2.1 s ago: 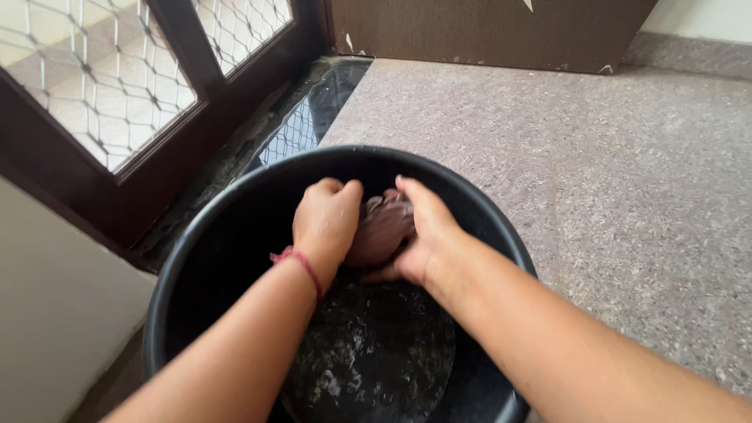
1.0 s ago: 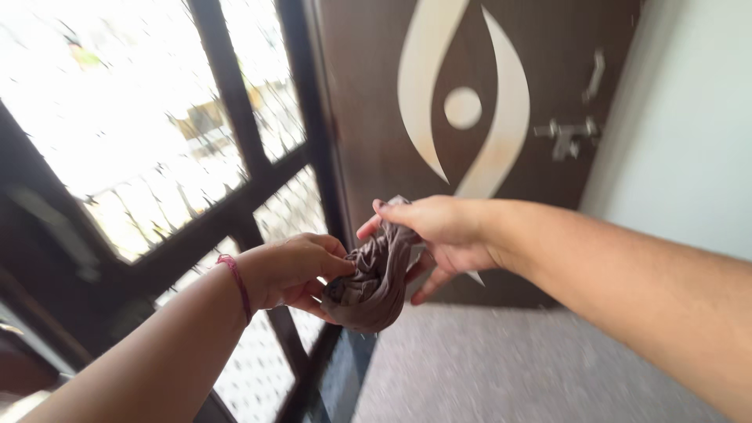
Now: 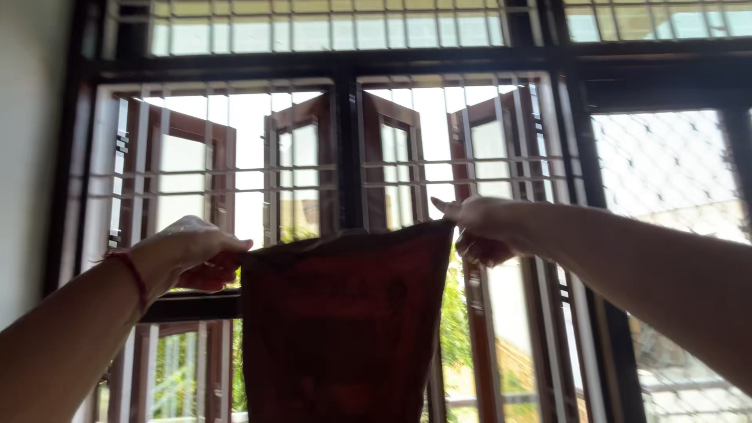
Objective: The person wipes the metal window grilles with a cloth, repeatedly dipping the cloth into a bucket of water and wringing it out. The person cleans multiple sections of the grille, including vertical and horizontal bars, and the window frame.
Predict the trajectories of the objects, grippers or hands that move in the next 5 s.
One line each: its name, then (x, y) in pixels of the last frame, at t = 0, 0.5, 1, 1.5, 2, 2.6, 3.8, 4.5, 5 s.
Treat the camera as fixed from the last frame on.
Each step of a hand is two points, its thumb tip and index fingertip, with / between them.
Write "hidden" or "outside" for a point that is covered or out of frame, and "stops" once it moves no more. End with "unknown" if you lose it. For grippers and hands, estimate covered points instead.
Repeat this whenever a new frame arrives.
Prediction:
dark brown cloth: (343, 323) (163, 242) (224, 221) (235, 179) (233, 196) (250, 182) (240, 236) (167, 167) (170, 226)
left hand: (251, 244)/(242, 261) (138, 234)/(66, 171) (189, 190)/(180, 211) (230, 163)/(219, 141) (225, 184)/(219, 161) (239, 175)/(235, 160) (225, 242)/(233, 219) (173, 182)/(170, 168) (166, 246)/(170, 228)
right hand: (435, 200)/(451, 239) (219, 87)/(207, 121) (212, 124)/(219, 106) (235, 161)/(231, 131) (238, 176)/(234, 151) (251, 171)/(274, 159) (256, 224)/(262, 217) (188, 180)/(192, 164) (184, 241)/(187, 222)

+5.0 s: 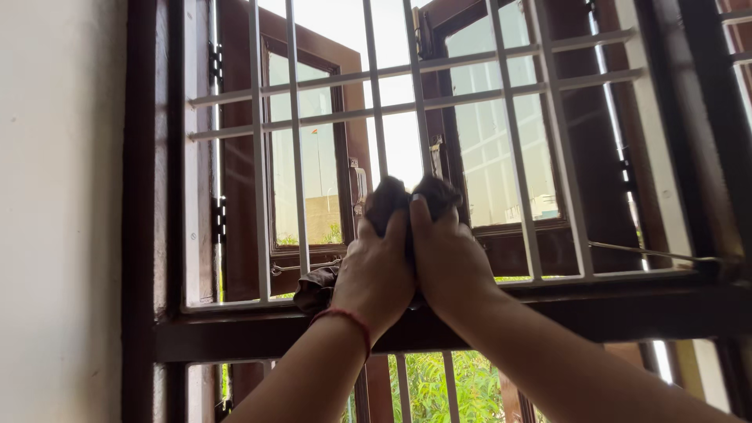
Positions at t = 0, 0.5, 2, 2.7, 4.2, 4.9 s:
dark brown cloth: (402, 211) (329, 190) (254, 211) (279, 304) (659, 64) outside
left hand: (405, 249)/(404, 216) (306, 171)/(312, 140) (228, 279)/(243, 216) (271, 330)/(289, 314) (670, 150)/(663, 94) (724, 46)/(709, 14)
right hand: (424, 238)/(424, 204) (350, 172)/(364, 125) (267, 245)/(282, 191) (313, 330)/(311, 298) (698, 85)/(697, 44) (742, 20)/outside

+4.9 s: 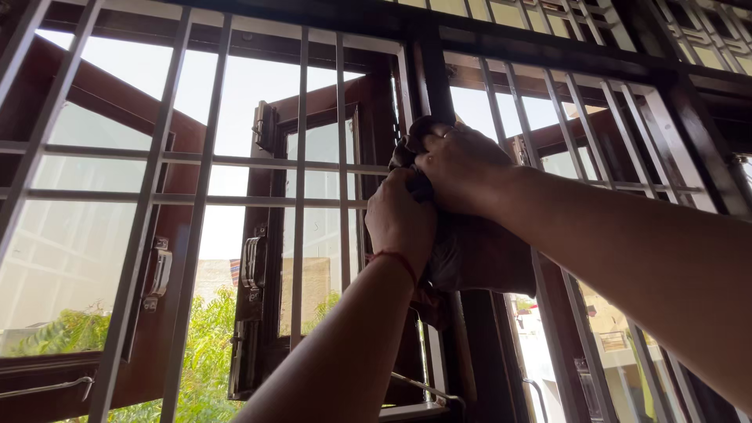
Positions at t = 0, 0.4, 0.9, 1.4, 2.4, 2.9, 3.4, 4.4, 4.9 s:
dark brown cloth: (452, 229) (460, 337) (447, 228) (404, 87) (425, 114) (397, 57) (405, 90) (354, 81) (353, 54)
left hand: (421, 201)/(413, 175) (427, 304)/(409, 273) (408, 195)/(412, 163) (404, 87)/(394, 37) (421, 98)/(411, 60) (394, 44)/(391, 7) (397, 109)/(383, 71) (341, 103)/(344, 71) (340, 76)/(339, 43)
right hand: (433, 184)/(430, 166) (446, 278)/(422, 260) (436, 186)/(434, 165) (413, 73)/(402, 52) (411, 75)/(430, 64) (394, 23)/(403, 16) (410, 90)/(409, 68) (352, 93)/(363, 69) (354, 54)/(347, 39)

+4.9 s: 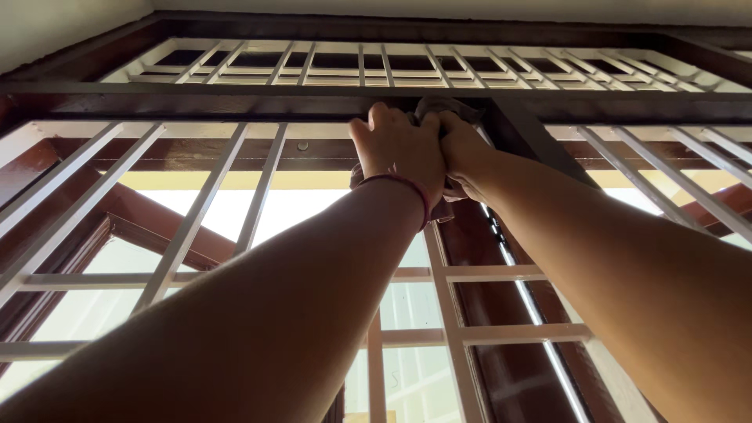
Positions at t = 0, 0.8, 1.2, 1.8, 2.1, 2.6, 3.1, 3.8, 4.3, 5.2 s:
dark brown cloth: (437, 135) (418, 171) (396, 170) (400, 203) (399, 260) (309, 260) (310, 290) (314, 291) (360, 343) (391, 391)
left hand: (428, 157)/(424, 121) (387, 127)/(403, 113) (387, 160)/(383, 121) (403, 187)/(392, 155) (404, 246)/(391, 223) (305, 266)/(275, 265) (288, 300)/(268, 301) (292, 291)/(275, 288) (343, 358)/(325, 348) outside/(364, 372)
right hand: (435, 139)/(424, 127) (442, 137)/(446, 157) (393, 145)/(404, 115) (406, 194)/(408, 154) (410, 246)/(414, 201) (302, 256)/(295, 223) (321, 282)/(324, 225) (345, 308)/(332, 236) (421, 371)/(378, 279) outside/(420, 333)

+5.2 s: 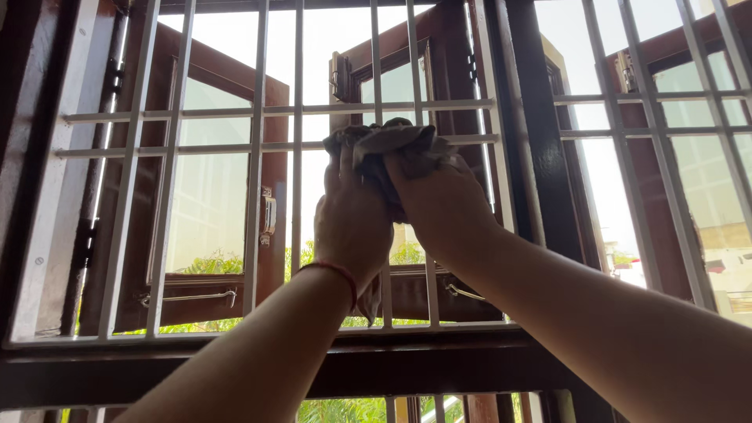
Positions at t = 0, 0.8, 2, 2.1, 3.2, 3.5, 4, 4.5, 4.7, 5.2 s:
dark brown cloth: (382, 170) (422, 264) (260, 13) outside (307, 30) outside outside (288, 15) (272, 51) (267, 85)
left hand: (375, 196)/(369, 162) (380, 275)/(387, 239) (232, 25)/outside (243, 19)/outside (297, 42)/(286, 48) outside outside (274, 41)/(242, 3) (250, 71)/(240, 53) (245, 100)/(234, 101)
right hand: (419, 193)/(397, 144) (459, 268)/(437, 202) (308, 7)/outside (310, 1)/outside (322, 65)/(338, 73) outside outside (300, 63)/(306, 34) (305, 107)/(312, 111) (297, 132)/(291, 124)

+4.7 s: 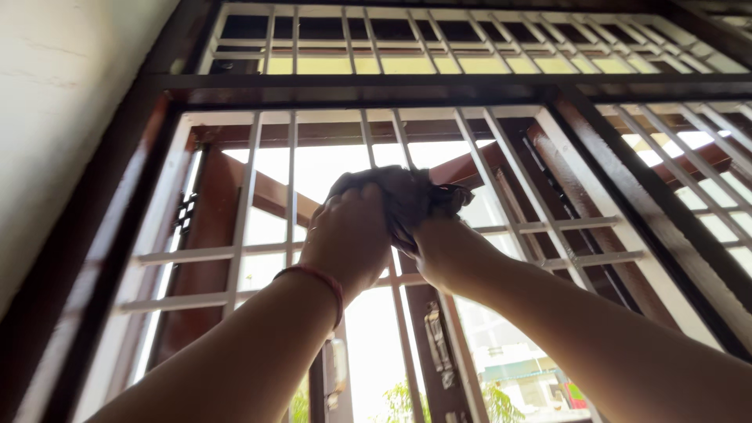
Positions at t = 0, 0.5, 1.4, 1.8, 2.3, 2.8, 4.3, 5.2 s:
dark brown cloth: (399, 200) (411, 237) (381, 215) (381, 214) (376, 248) (267, 133) (276, 128) (290, 139)
left hand: (385, 222)/(371, 204) (396, 256)/(375, 256) (383, 254)/(361, 246) (362, 240)/(369, 251) (347, 263)/(345, 247) (217, 143)/(197, 139) (237, 122)/(229, 106) (278, 123)/(283, 108)
right hand: (426, 252)/(429, 255) (444, 285)/(429, 276) (425, 265)/(440, 268) (412, 235)/(415, 232) (407, 305)/(428, 310) (288, 166)/(312, 178) (299, 188)/(308, 183) (299, 157)/(306, 164)

